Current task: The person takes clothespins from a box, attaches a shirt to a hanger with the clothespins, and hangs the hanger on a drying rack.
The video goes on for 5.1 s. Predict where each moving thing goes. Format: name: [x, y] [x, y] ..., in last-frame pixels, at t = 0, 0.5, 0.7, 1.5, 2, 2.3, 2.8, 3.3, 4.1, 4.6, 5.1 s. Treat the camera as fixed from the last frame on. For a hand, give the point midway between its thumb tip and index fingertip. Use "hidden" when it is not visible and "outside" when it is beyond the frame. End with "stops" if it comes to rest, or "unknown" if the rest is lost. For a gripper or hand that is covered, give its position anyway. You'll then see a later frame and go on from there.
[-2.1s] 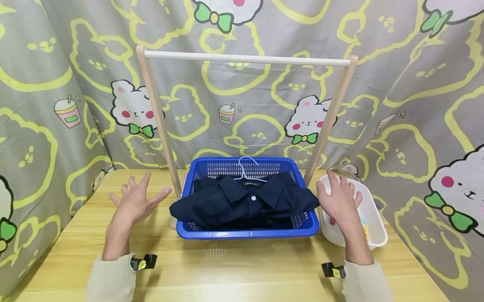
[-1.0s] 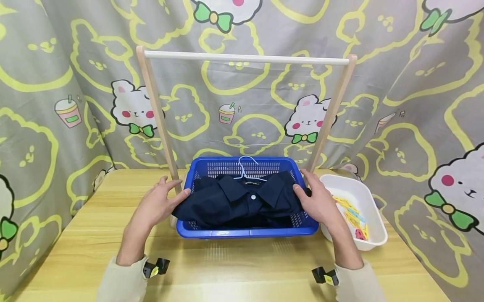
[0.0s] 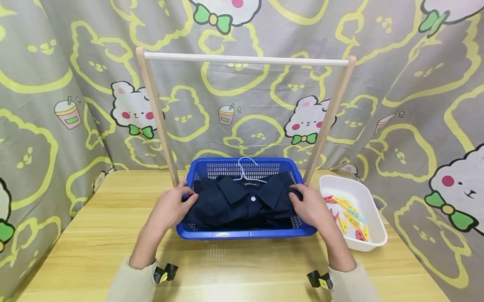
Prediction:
navy shirt on a light blue hanger: [245, 202] [244, 202] [244, 203] [246, 199] [246, 198] [246, 198] [245, 198] [245, 196] [248, 194] stops
left hand: [195, 197] [194, 200] [194, 199] [195, 189] [193, 188] [192, 189] [190, 187] [190, 184] [193, 183] [193, 178] [193, 176]
right hand: [292, 191] [293, 192] [294, 191] [300, 187] [299, 183] [299, 182] [298, 182] [297, 182] [301, 178] [303, 176] [305, 174]

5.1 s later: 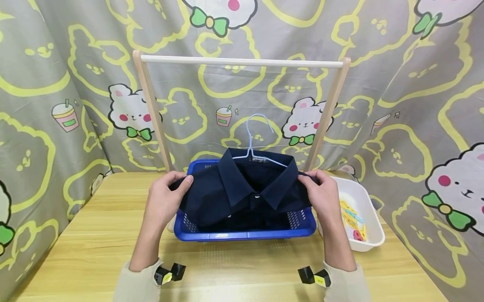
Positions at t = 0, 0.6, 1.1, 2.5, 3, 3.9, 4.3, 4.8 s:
left hand: [190, 178] [191, 187] [190, 192] [197, 197] [196, 196] [192, 193] stops
right hand: [302, 175] [303, 176] [303, 176] [302, 175] [301, 175] [320, 173] [334, 181] [335, 191]

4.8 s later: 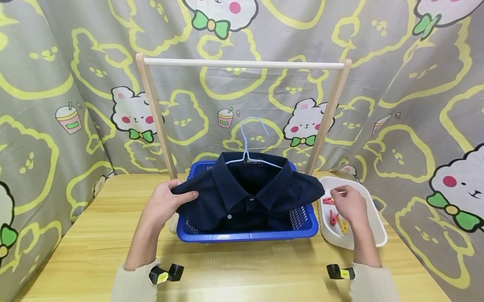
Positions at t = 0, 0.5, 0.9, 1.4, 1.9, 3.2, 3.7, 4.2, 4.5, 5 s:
red clothespin: [334, 218] [334, 218] [334, 218] [332, 221] hidden [329, 197] [328, 187] [331, 179] [328, 177] [316, 178]
right hand: [336, 192] [337, 203] [336, 211] [337, 220] [338, 219] [334, 194] [330, 182] [338, 172] [334, 168] [323, 168]

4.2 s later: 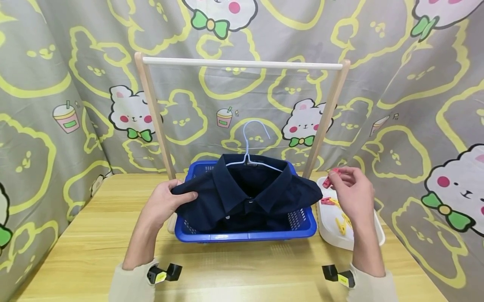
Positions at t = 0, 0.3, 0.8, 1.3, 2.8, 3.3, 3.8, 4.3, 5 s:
red clothespin: [330, 180] [327, 178] [315, 178] [302, 164] [226, 153] [213, 161] [209, 168] [208, 171] [206, 172]
right hand: [336, 172] [333, 169] [321, 169] [310, 155] [223, 144] [209, 156] [205, 164] [204, 165] [202, 167]

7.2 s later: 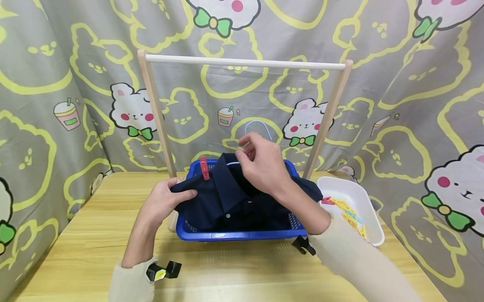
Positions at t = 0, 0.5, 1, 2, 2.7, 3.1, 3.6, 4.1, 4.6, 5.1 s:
yellow clothespin: [341, 225] [341, 225] [341, 225] [341, 225] [341, 225] [339, 226] [339, 227] [337, 222] [332, 209] [327, 194]
right hand: [238, 149] [272, 148] [305, 151] [336, 204] [340, 220] [340, 223] [341, 223] [340, 218] [334, 207] [327, 188]

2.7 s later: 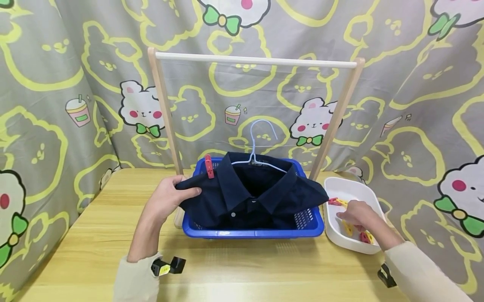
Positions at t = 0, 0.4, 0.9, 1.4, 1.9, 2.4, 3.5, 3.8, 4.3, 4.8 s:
yellow clothespin: [348, 227] [348, 228] [348, 229] [345, 224] [341, 211] [336, 195] [319, 165] [313, 166] [306, 169] [303, 171]
right hand: [347, 222] [347, 224] [348, 225] [347, 220] [342, 208] [335, 188] [325, 159] [320, 160] [311, 163] [309, 165]

